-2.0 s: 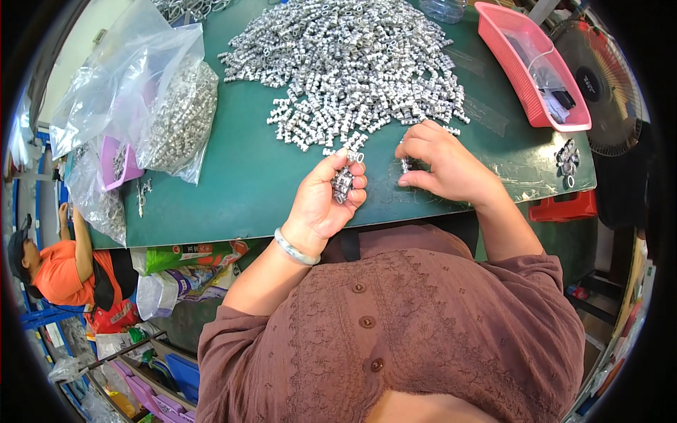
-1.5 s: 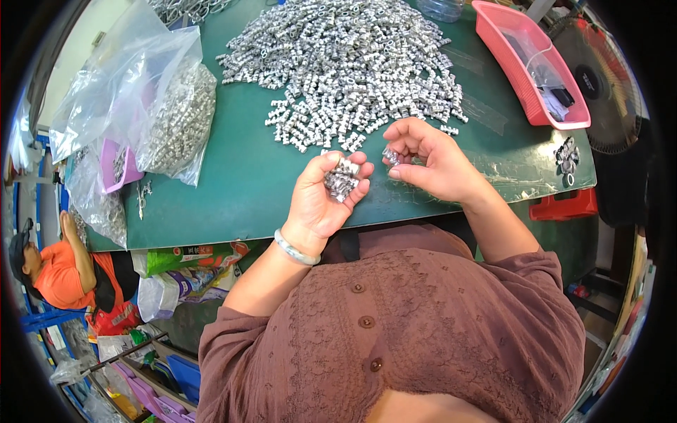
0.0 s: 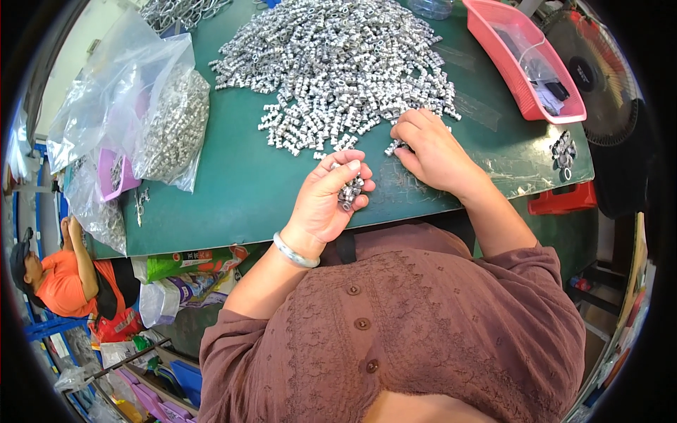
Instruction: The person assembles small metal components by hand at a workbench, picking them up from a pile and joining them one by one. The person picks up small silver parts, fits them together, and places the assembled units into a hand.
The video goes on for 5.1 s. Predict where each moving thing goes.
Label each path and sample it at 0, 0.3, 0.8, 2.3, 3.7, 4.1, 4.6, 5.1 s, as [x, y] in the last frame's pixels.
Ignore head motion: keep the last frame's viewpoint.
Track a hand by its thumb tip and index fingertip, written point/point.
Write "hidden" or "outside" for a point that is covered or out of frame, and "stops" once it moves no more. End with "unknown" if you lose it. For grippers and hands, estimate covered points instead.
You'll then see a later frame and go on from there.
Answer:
bunch of small silver parts: [349, 189] [354, 188] [351, 187] [347, 184] [351, 192] [359, 186] [356, 186] [369, 189]
small ribbed silver part: [392, 147] [380, 154] [360, 157] hidden hidden hidden hidden hidden
small ribbed silver part: hidden hidden hidden hidden [400, 149] [386, 163] [362, 160] hidden
small ribbed silver part: hidden hidden hidden hidden hidden hidden [426, 157] [393, 165]
left hand: [350, 161]/[357, 155] [363, 162]/[366, 158] [350, 158]/[358, 155] [340, 153]/[353, 157] [353, 161]/[360, 158] [374, 164]/[376, 159] [350, 156]/[362, 158] [378, 164]/[384, 159]
right hand: [403, 151]/[400, 139] [389, 160]/[391, 144] [382, 166]/[383, 148] [417, 143]/[416, 132] [411, 151]/[409, 140] [398, 168]/[399, 157] [426, 161]/[430, 151] [396, 171]/[398, 154]

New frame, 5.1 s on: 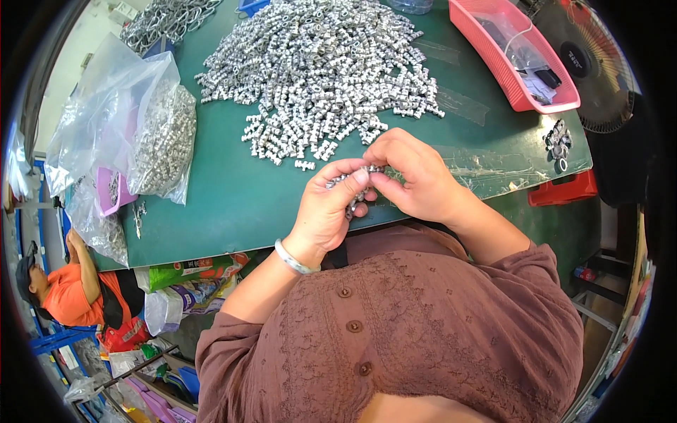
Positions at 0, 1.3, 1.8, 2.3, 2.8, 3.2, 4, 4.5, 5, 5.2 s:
bunch of small silver parts: [350, 195] [349, 198] [348, 201] [339, 193] [327, 190] [161, 123] hidden hidden hidden hidden
small ribbed silver part: hidden [368, 162] [363, 168] [349, 171] hidden hidden hidden hidden hidden hidden
small ribbed silver part: hidden hidden hidden hidden hidden [358, 169] [344, 167] [337, 169] [314, 163] [316, 172]
left hand: [356, 170]/[364, 164] [353, 170]/[362, 162] [347, 167]/[360, 167] [334, 165]/[341, 170] [317, 171]/[323, 163] [148, 103]/[142, 92] [259, 141]/[253, 133] [335, 178]/[330, 163] [301, 167]/[314, 164] [306, 168]/[314, 158]
right hand: [375, 176]/[375, 159] [369, 174]/[367, 148] [365, 172]/[361, 159] [375, 166]/[362, 146] [375, 150]/[363, 128] [378, 158]/[356, 124] [357, 162]/[350, 153] [350, 171]/[349, 155] [366, 156]/[366, 147] [364, 153]/[361, 143]

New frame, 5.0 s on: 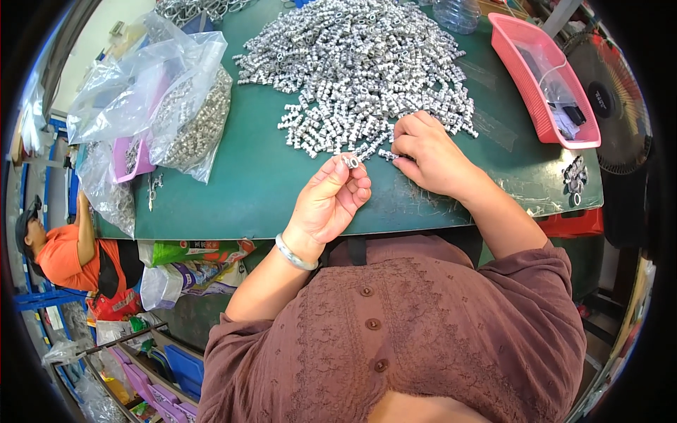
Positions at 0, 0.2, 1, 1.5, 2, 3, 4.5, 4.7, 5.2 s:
bunch of small silver parts: hidden hidden hidden [354, 177] [358, 181] [365, 188] [356, 183] [359, 180] [359, 189]
small ribbed silver part: [387, 155] [386, 152] [375, 164] [354, 173] hidden hidden hidden hidden hidden
small ribbed silver part: hidden hidden hidden [404, 153] [390, 159] hidden hidden hidden hidden
small ribbed silver part: hidden hidden hidden hidden hidden hidden [391, 159] [383, 162] [373, 159]
left hand: [340, 162]/[352, 161] [344, 164]/[353, 156] [361, 167]/[365, 162] [344, 164]/[347, 165] [378, 165]/[380, 155] [371, 158]/[376, 158] [377, 172]/[372, 163] [384, 172]/[379, 160] [360, 161]/[370, 155]
right hand: [400, 162]/[401, 154] [399, 159]/[399, 150] [407, 158]/[412, 144] [409, 158]/[409, 145] [397, 167]/[397, 151] [401, 160]/[396, 142] [401, 160]/[395, 149] [397, 164]/[390, 152] [399, 162]/[389, 137]

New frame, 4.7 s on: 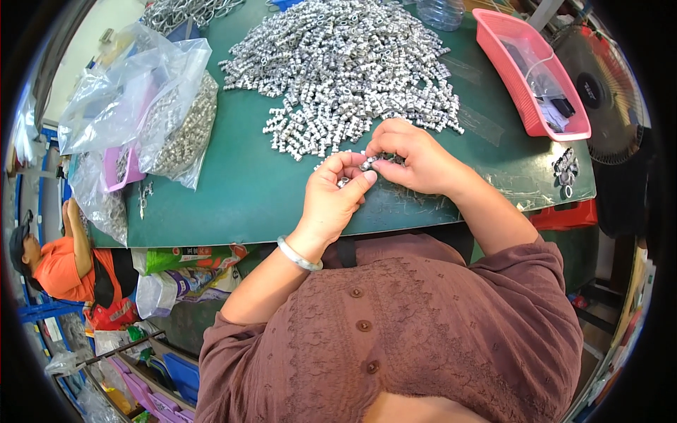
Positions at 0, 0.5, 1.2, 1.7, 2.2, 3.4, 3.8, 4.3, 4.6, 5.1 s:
bunch of small silver parts: [344, 182] [344, 192] [352, 189] [346, 193] [329, 192] [344, 194] [355, 192] [344, 185] [350, 189] [354, 189]
small ribbed silver part: hidden [377, 149] [370, 159] [362, 161] hidden hidden hidden hidden hidden hidden
small ribbed silver part: hidden hidden hidden hidden hidden [394, 161] [374, 166] hidden hidden hidden
small ribbed silver part: hidden hidden hidden hidden hidden hidden hidden [393, 160] [385, 163] [364, 164]
left hand: [369, 172]/[363, 161] [344, 163]/[353, 156] [357, 158]/[363, 166] [349, 163]/[356, 171] [326, 165]/[335, 167] [346, 171]/[351, 163] [362, 167]/[365, 162] [337, 160]/[356, 157] [348, 162]/[363, 162] [355, 162]/[364, 167]
right hand: [381, 164]/[374, 153] [384, 162]/[372, 137] [383, 163]/[363, 136] [381, 162]/[377, 148] [370, 173]/[370, 150] [411, 165]/[405, 156] [399, 173]/[394, 156] [407, 166]/[404, 155] [401, 166]/[398, 155] [429, 174]/[416, 150]

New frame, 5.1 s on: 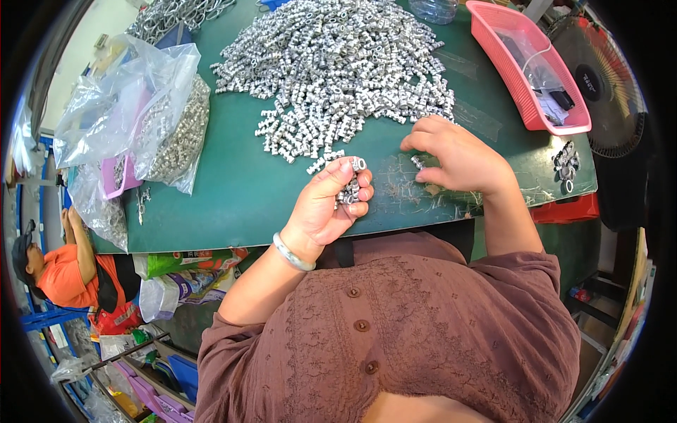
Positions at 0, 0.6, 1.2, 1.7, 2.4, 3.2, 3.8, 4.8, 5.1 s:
bunch of small silver parts: [348, 189] [357, 197] [339, 193] [286, 203] [309, 199] [306, 195] [317, 198] [283, 205] [302, 208]
small ribbed silver part: [417, 163] [393, 167] [346, 172] hidden hidden hidden hidden hidden hidden
small ribbed silver part: hidden hidden hidden [339, 164] [329, 173] hidden hidden hidden hidden
left hand: [348, 162]/[358, 167] [363, 171]/[371, 166] [333, 166]/[344, 168] [273, 181]/[284, 173] [321, 177]/[325, 166] [293, 170]/[308, 161] [311, 170]/[324, 171] [261, 181]/[282, 174] [287, 181]/[302, 174]
right hand: [425, 172]/[411, 148] [410, 172]/[402, 158] [383, 171]/[368, 145] [350, 170]/[350, 156] [344, 180]/[339, 171] [346, 174]/[336, 155] [344, 176]/[335, 157] [330, 170]/[330, 159] [328, 171]/[329, 178]

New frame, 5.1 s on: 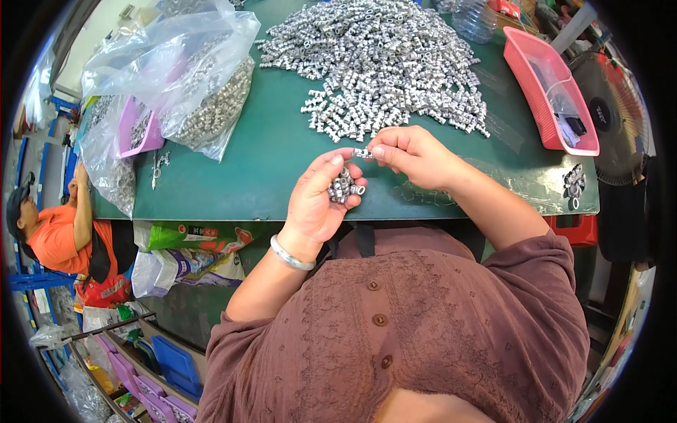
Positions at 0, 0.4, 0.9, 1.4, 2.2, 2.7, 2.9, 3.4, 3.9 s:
bunch of small silver parts: [344, 186] [353, 181] [348, 172] [264, 129] [370, 163] [377, 174] stops
small ribbed silver part: [363, 153] [357, 157] [349, 148] hidden hidden hidden hidden hidden hidden
small ribbed silver part: hidden hidden hidden hidden [365, 142] [369, 140] [378, 125] [383, 129] [388, 131]
left hand: [334, 157]/[347, 154] [344, 148]/[357, 155] [339, 140]/[352, 145] [242, 92]/[260, 99] [356, 120]/[377, 128] [367, 132]/[390, 140] [362, 129]/[385, 141] [365, 131]/[381, 144] [370, 132]/[383, 145]
right hand: [375, 154]/[373, 162] [394, 131]/[390, 125] [365, 133]/[355, 104] [394, 150]/[383, 130] [383, 146]/[370, 131] [383, 146]/[381, 140] [386, 131]/[385, 126] [399, 125]/[386, 126] [403, 127]/[393, 131]

